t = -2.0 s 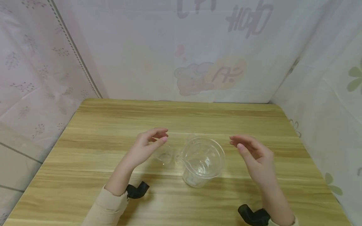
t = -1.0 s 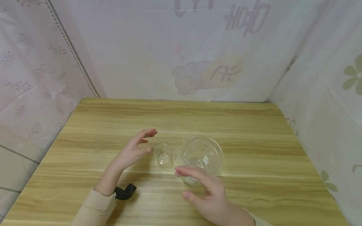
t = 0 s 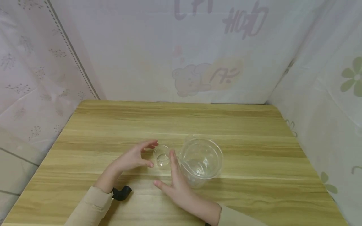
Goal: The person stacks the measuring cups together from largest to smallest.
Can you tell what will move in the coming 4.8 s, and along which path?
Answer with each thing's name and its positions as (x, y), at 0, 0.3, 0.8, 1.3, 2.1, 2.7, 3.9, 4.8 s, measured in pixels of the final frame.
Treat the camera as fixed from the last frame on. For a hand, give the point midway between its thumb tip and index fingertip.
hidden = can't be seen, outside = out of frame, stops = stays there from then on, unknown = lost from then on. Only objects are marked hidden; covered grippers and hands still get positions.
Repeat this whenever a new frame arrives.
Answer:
small clear measuring cup: (162, 156) (162, 156) (162, 156) (161, 156) (160, 157) (157, 159) (151, 161) (153, 155)
left hand: (163, 153) (164, 155) (167, 155) (167, 155) (165, 156) (161, 158) (156, 159) (157, 151)

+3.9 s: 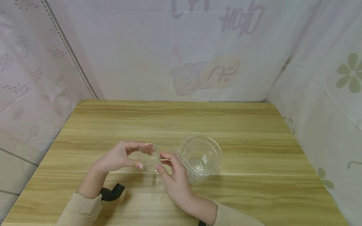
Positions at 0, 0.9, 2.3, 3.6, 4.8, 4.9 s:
small clear measuring cup: (149, 158) (152, 151) (194, 136) (205, 139) stops
left hand: (155, 157) (156, 149) (195, 137) (208, 139) (205, 136) (204, 138)
right hand: (163, 161) (168, 156) (209, 138) (220, 140) (218, 141) (218, 142)

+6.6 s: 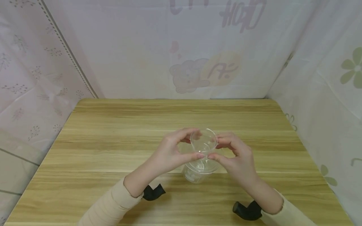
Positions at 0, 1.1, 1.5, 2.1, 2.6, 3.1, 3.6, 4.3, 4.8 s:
small clear measuring cup: (203, 145) (204, 149) (203, 148) (203, 149) (202, 151) (202, 152) (201, 153) (200, 155) (200, 156)
left hand: (208, 144) (211, 144) (210, 144) (210, 145) (210, 147) (209, 149) (209, 149) (209, 152) (209, 152)

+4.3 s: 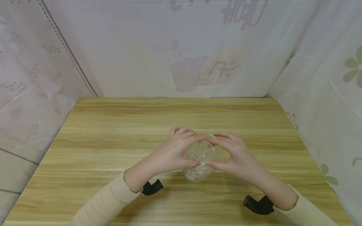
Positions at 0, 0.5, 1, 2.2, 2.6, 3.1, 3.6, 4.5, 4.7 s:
small clear measuring cup: (201, 154) (201, 155) (200, 156) (200, 159) stops
left hand: (209, 151) (210, 151) (210, 153) (209, 156) (209, 156) (209, 157) (209, 156) (197, 138) (192, 136)
right hand: (213, 152) (213, 153) (213, 155) (214, 156) (214, 157) (215, 157) (215, 157) (218, 145) (220, 144)

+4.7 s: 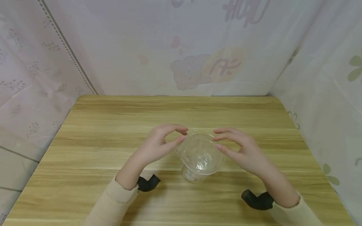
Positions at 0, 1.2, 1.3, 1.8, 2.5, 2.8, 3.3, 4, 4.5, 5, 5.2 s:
left hand: (193, 135) (185, 125) (185, 126) (188, 129) (192, 134) stops
right hand: (222, 144) (221, 130) (220, 131) (213, 133) (207, 134) (204, 135) stops

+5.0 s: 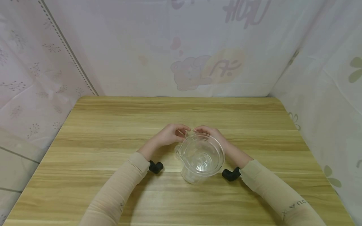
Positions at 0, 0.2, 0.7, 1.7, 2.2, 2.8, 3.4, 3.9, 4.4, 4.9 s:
smallest clear measuring cup: (192, 137) (192, 136) (191, 133) (194, 126) (196, 123) (198, 120) (203, 119) (205, 125) (206, 132) (207, 138)
left hand: (195, 136) (195, 135) (196, 132) (197, 123) (198, 120) (199, 117) (204, 117) (207, 125) (210, 133) (212, 137)
right hand: (203, 136) (203, 135) (202, 132) (204, 125) (205, 122) (208, 120) (214, 122) (215, 129) (215, 135) (215, 139)

